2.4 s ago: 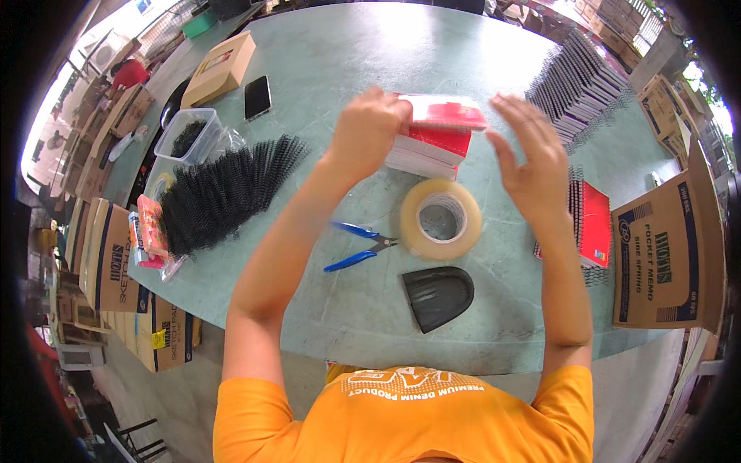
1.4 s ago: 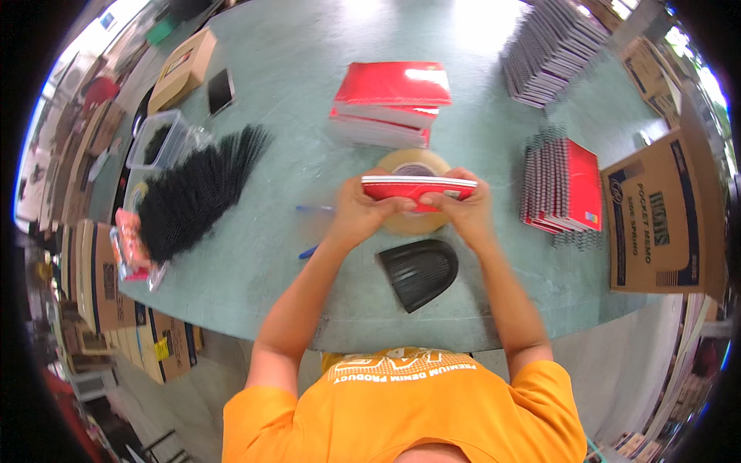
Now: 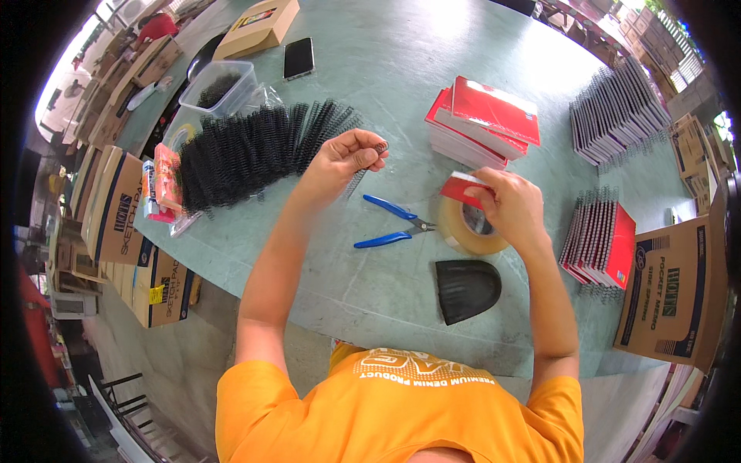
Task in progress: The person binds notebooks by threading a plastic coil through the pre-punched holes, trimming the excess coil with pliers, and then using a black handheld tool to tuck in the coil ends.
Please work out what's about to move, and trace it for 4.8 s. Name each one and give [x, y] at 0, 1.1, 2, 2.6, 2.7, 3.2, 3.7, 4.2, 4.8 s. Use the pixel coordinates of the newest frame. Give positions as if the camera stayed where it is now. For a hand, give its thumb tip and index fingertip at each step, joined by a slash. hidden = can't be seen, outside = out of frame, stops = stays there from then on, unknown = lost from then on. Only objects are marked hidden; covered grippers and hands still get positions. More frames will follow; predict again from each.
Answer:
black spiral coil: [362, 172] [409, 195] [381, 173] [386, 167] [394, 175] [421, 188] [420, 172] [423, 171] [412, 170]
left hand: [375, 151]/[382, 145] [435, 186]/[429, 194] [375, 171]/[347, 159] [355, 166]/[348, 159] [359, 126]/[365, 122] [443, 180]/[442, 168] [445, 168]/[444, 169] [445, 168]/[438, 158] [440, 173]/[431, 164]
right hand: [470, 190]/[483, 186] [470, 201]/[458, 185] [457, 184]/[466, 176] [461, 185]/[467, 180] [462, 185]/[467, 180] [466, 177]/[467, 172] [469, 178]/[467, 172] [466, 180]/[465, 177] [457, 180]/[462, 170]

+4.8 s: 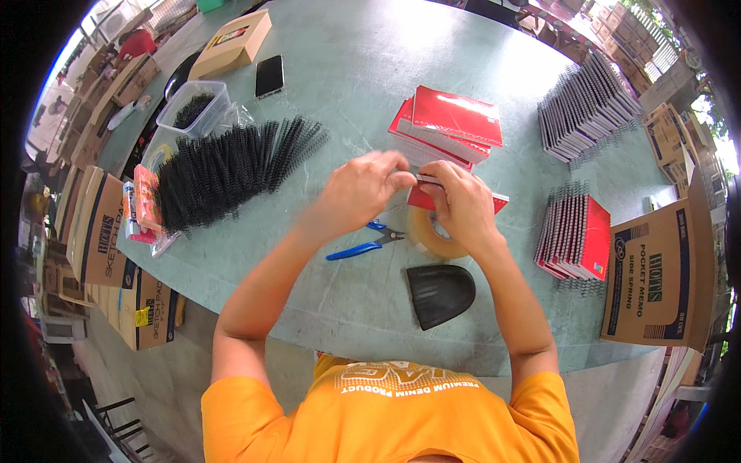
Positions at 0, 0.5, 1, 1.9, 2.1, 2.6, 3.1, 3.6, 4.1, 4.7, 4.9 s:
red notebook: [457, 197] [458, 198] [451, 200] [450, 200] [446, 199] [437, 198] [448, 207] [446, 213] [456, 214] [441, 207] [447, 211]
black spiral coil: [376, 181] [382, 175] [387, 174] [394, 171] [393, 172] [422, 182] [450, 200] [436, 203] [464, 206] [428, 193] [432, 191]
black rounded rubber pad: [439, 294] [439, 294] [401, 184] [445, 235] [449, 229] [434, 303] stops
left hand: [404, 182]/[395, 174] [433, 262]/[427, 244] [395, 213]/[414, 174] [433, 199]/[455, 180] [437, 200]/[455, 177] [464, 256]/[472, 230] [463, 203]/[464, 176] [549, 297]/[556, 275] [478, 215]/[478, 206] [487, 229]/[493, 220] [488, 232]/[497, 225]
right hand: [422, 187]/[426, 177] [432, 189]/[434, 175] [461, 206]/[461, 194] [450, 211]/[450, 193] [454, 209]/[449, 191] [459, 204]/[456, 188] [471, 218]/[472, 203] [475, 225]/[477, 212] [471, 224]/[470, 216] [471, 225]/[475, 216] [476, 233]/[480, 223]

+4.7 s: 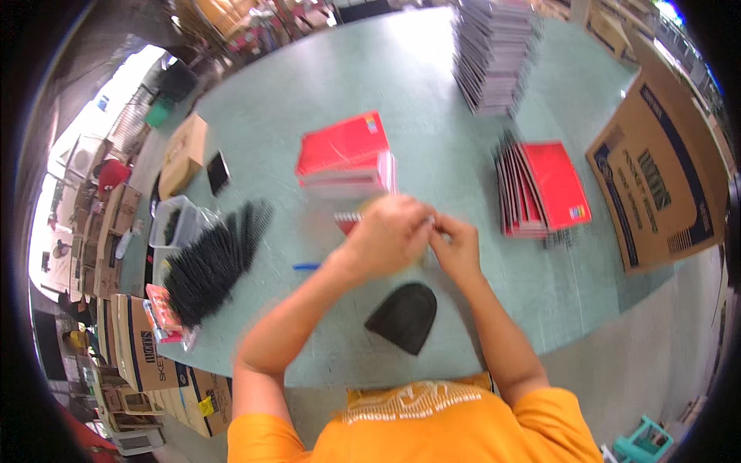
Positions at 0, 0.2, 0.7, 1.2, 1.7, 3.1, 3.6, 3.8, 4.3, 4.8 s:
red notebook: [381, 226] [386, 227] [385, 224] [384, 221] [398, 218] [552, 177] stops
red notebook: [343, 142] [343, 142] [343, 142] [343, 142] [343, 142] [343, 142] [343, 142] [351, 139] [367, 164] [384, 219]
black spiral coil: [365, 218] [366, 214] [384, 216] [379, 212] [386, 205] [528, 176] stops
blue-handled pliers: [315, 273] [315, 273] [315, 273] [315, 273] [330, 276] [327, 262] [320, 232] [316, 235] [310, 239] [308, 240]
left hand: [423, 230]/[427, 217] [425, 232]/[432, 221] [362, 230]/[362, 217] [339, 227]/[338, 209] [332, 304]/[329, 263] [334, 280]/[318, 252] [323, 246]/[309, 235] [331, 248]/[322, 238] [320, 247]/[309, 235] [256, 242]/[248, 244]
right hand: [418, 228]/[421, 217] [423, 235]/[426, 222] [596, 184]/[593, 169] [459, 214]/[471, 166] [407, 215]/[404, 198] [575, 164]/[580, 146] [338, 176]/[328, 160] [349, 173]/[338, 162] [354, 170]/[336, 160] [373, 223]/[368, 216]

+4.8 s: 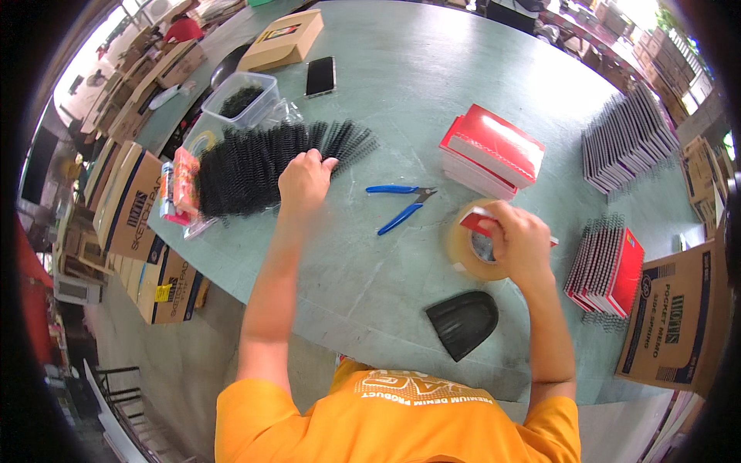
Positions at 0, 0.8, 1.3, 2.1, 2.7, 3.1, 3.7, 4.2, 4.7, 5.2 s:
black spiral coil: hidden [361, 170] [429, 198] [449, 195] [460, 201] [480, 204] [495, 218] [480, 206] [490, 215] [475, 211]
black rounded rubber pad: [463, 323] [463, 323] [463, 323] [463, 323] [450, 194] [468, 216] [492, 208] [458, 314] stops
left hand: [339, 170]/[328, 167] [370, 153]/[372, 136] [455, 203]/[451, 194] [456, 286]/[458, 268] [433, 215]/[450, 186] [453, 206]/[467, 172] [480, 212]/[497, 181] [490, 283]/[503, 257] [505, 232]/[511, 215] [523, 248]/[528, 244]
right hand: [488, 223]/[489, 216] [483, 204]/[482, 198] [478, 207]/[474, 199] [472, 212]/[476, 193] [498, 234]/[499, 216] [496, 231]/[495, 214] [497, 237]/[495, 214] [503, 231]/[500, 209] [504, 243]/[501, 231] [506, 247]/[502, 240]

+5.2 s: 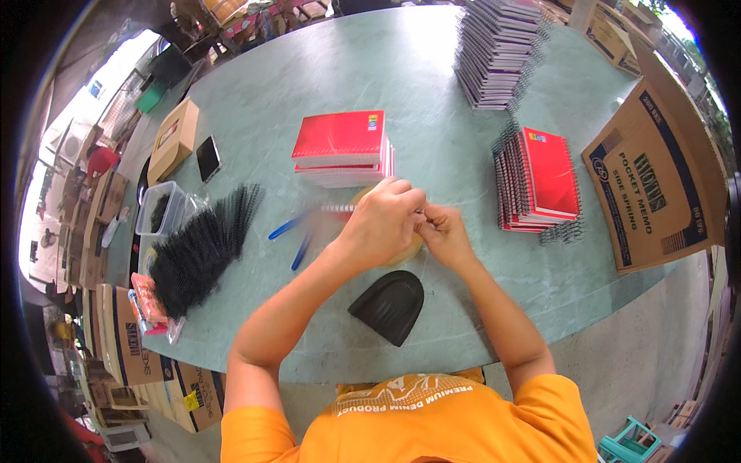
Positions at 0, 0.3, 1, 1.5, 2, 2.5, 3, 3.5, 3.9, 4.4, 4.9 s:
red notebook: [380, 218] [378, 227] [554, 172] stops
red notebook: [339, 134] [339, 134] [339, 134] [339, 134] [344, 150] [371, 230] [386, 204] [387, 202] [389, 197] stops
black spiral coil: [353, 208] [348, 217] [538, 164] [530, 167] stops
black spiral coil: hidden hidden hidden hidden hidden hidden hidden hidden [187, 231] [318, 222] [323, 201]
left hand: [413, 216]/[415, 208] [410, 222]/[409, 215] [419, 230]/[420, 211] [344, 177]/[343, 159] [318, 181]/[320, 161] [301, 214]/[298, 211] [242, 230]/[230, 233] [209, 225]/[204, 224] [162, 201]/[151, 190] [336, 208]/[335, 207] [337, 195]/[334, 199]
right hand: [408, 221]/[402, 216] [406, 226]/[398, 214] [542, 213]/[548, 190] [544, 214]/[551, 191] [425, 212]/[423, 188] [372, 220]/[358, 209] [377, 202]/[373, 197] [373, 204]/[364, 195] [369, 199]/[365, 191] stops

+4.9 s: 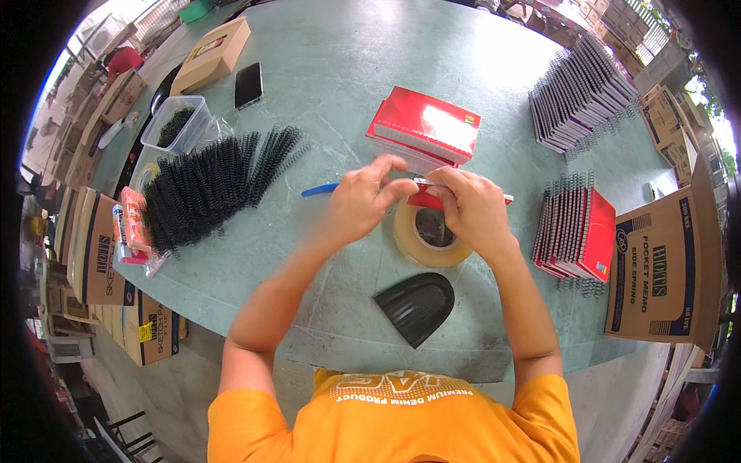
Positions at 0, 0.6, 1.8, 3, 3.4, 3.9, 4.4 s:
red notebook: [457, 197] [459, 195] [459, 200] [459, 204] [459, 208] [450, 210] [464, 214]
black spiral coil: [391, 178] [382, 185] [383, 185] [382, 172] [388, 185] [420, 195] [439, 198]
black rounded rubber pad: [417, 307] [417, 307] [424, 309] [441, 233] [451, 229] [448, 311] [432, 310]
left hand: [412, 179]/[400, 179] [425, 253]/[423, 237] [418, 305]/[428, 279] [424, 198]/[443, 170] [444, 204]/[463, 181] [461, 271]/[476, 254] [455, 215]/[460, 199]
right hand: [436, 189]/[433, 181] [417, 189]/[423, 176] [418, 186]/[420, 173] [457, 213]/[454, 196] [454, 220]/[451, 199] [454, 221]/[451, 199] [472, 218]/[471, 203]

